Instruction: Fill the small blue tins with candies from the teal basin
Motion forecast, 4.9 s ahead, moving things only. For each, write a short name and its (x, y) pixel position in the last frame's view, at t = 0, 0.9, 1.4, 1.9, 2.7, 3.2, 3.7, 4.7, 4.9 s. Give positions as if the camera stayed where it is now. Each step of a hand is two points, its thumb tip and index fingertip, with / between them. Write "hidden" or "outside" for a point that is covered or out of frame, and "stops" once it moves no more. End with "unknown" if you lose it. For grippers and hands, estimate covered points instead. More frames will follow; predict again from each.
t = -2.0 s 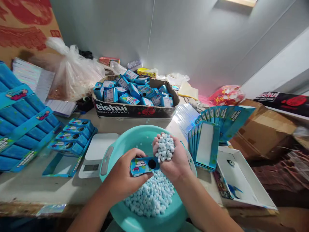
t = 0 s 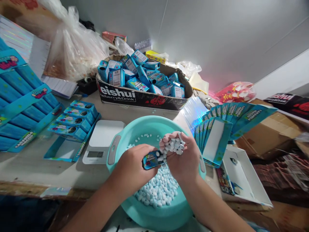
small blue candy tin: (154, 159) (152, 157) (148, 154) (147, 152) (137, 143) (138, 142) (144, 141) (156, 156) (156, 156)
handful of pale blue candies: (174, 145) (161, 153) hidden hidden hidden hidden hidden (169, 150) (169, 153)
left hand: (157, 165)/(160, 152) (157, 163)/(155, 147) (154, 158)/(155, 155) (153, 155)/(149, 139) (146, 145)/(136, 132) (146, 146)/(138, 132) (149, 144)/(144, 131) (160, 164)/(164, 147) (160, 164)/(161, 150)
right hand: (180, 133)/(174, 139) (185, 136)/(175, 153) (187, 135)/(168, 138) (164, 144)/(157, 144) (143, 208)/(128, 187) (139, 151)/(133, 144) (133, 166)/(123, 168) (177, 132)/(174, 139) (178, 134)/(167, 140)

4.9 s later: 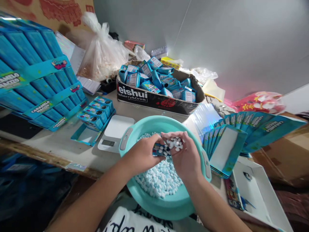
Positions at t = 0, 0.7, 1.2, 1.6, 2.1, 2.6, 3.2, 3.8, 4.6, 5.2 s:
small blue candy tin: (161, 150) (154, 144) (142, 147) (156, 143) (154, 141) (154, 145) (144, 135) (146, 135) (150, 138) (151, 147)
handful of pale blue candies: (173, 146) hidden hidden hidden hidden hidden hidden hidden (169, 157) (165, 142)
left hand: (164, 157)/(166, 144) (162, 152)/(183, 142) unknown
right hand: (183, 130)/(173, 135) (154, 153)/(152, 140) (156, 155)/(153, 143) (164, 151)/(161, 136) (172, 147)/(164, 138) (173, 147)/(159, 143) (151, 159)/(151, 145) (148, 143)/(145, 136) (173, 138)/(168, 144) (172, 128)/(166, 132)

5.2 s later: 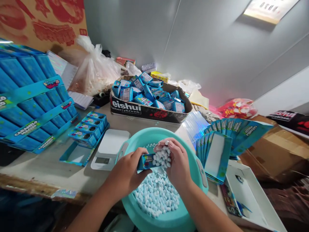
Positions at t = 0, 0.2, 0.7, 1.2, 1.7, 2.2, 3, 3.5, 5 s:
small blue candy tin: (149, 161) (150, 160) (151, 164) (152, 161) (149, 157) (113, 137) (112, 138) (112, 138) (120, 133)
handful of pale blue candies: (162, 157) (162, 157) (167, 160) (157, 159) hidden hidden hidden hidden hidden
left hand: (150, 168)/(148, 155) (149, 168)/(149, 154) (152, 172)/(149, 155) (151, 166)/(148, 153) (149, 163)/(145, 150) (124, 139)/(109, 131) (45, 141)/outside (77, 135)/(59, 125) (120, 137)/(120, 126)
right hand: (167, 142)/(162, 146) (167, 142)/(161, 145) (174, 140)/(168, 146) (171, 149)/(161, 151) (166, 159)/(159, 159) (163, 159)/(155, 156) (164, 193)/(155, 191) (163, 193)/(157, 192) (159, 185)/(155, 180)

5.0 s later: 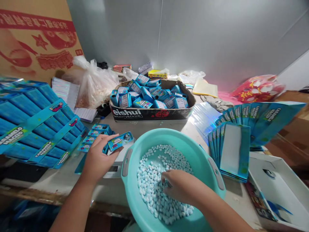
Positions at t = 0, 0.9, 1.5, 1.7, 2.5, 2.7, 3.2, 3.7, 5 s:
small blue candy tin: (120, 142) (110, 145) (110, 145) (110, 145) (112, 146) (92, 158) (85, 159) stops
left hand: (121, 146)/(119, 135) (96, 145)/(101, 141) (93, 144)/(101, 142) (94, 144)/(101, 141) (121, 145)/(114, 140) (103, 154)/(97, 151) (98, 156)/(77, 146) (127, 98)/(133, 96) (141, 152)/(135, 147)
right hand: (168, 189)/(164, 184) (167, 197)/(166, 191) (168, 196)/(166, 191) (168, 196)/(166, 191) (169, 197)/(165, 191) (169, 194)/(165, 188) (169, 193)/(162, 184) (174, 206)/(161, 197) (149, 153)/(147, 150)

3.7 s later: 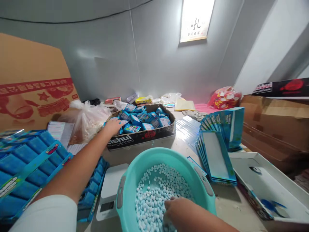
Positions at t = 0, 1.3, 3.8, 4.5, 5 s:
small blue candy tin: hidden (132, 175) (136, 170) (136, 167) (142, 175)
handful of pale blue candies: hidden hidden hidden (150, 215) (150, 190)
left hand: (118, 128)/(123, 125) (133, 175)/(128, 172) (137, 173)/(132, 169) (137, 169)/(131, 166) (147, 178)/(147, 169)
right hand: outside/(163, 226) (144, 176)/(142, 174) (133, 222)/(130, 219) (140, 194)/(136, 209) unknown

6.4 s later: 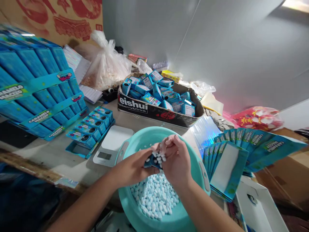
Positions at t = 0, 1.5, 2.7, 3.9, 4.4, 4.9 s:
small blue candy tin: (152, 160) (141, 136) (148, 143) (154, 155) (150, 144) (147, 141)
handful of pale blue candies: (158, 157) hidden hidden (161, 153) (157, 141) (154, 137)
left hand: (159, 171)/(164, 149) (144, 140)/(138, 130) (150, 147)/(148, 137) (160, 163)/(161, 149) (155, 150)/(152, 138) (153, 146)/(149, 134)
right hand: (174, 135)/(169, 145) (155, 147)/(151, 146) unknown

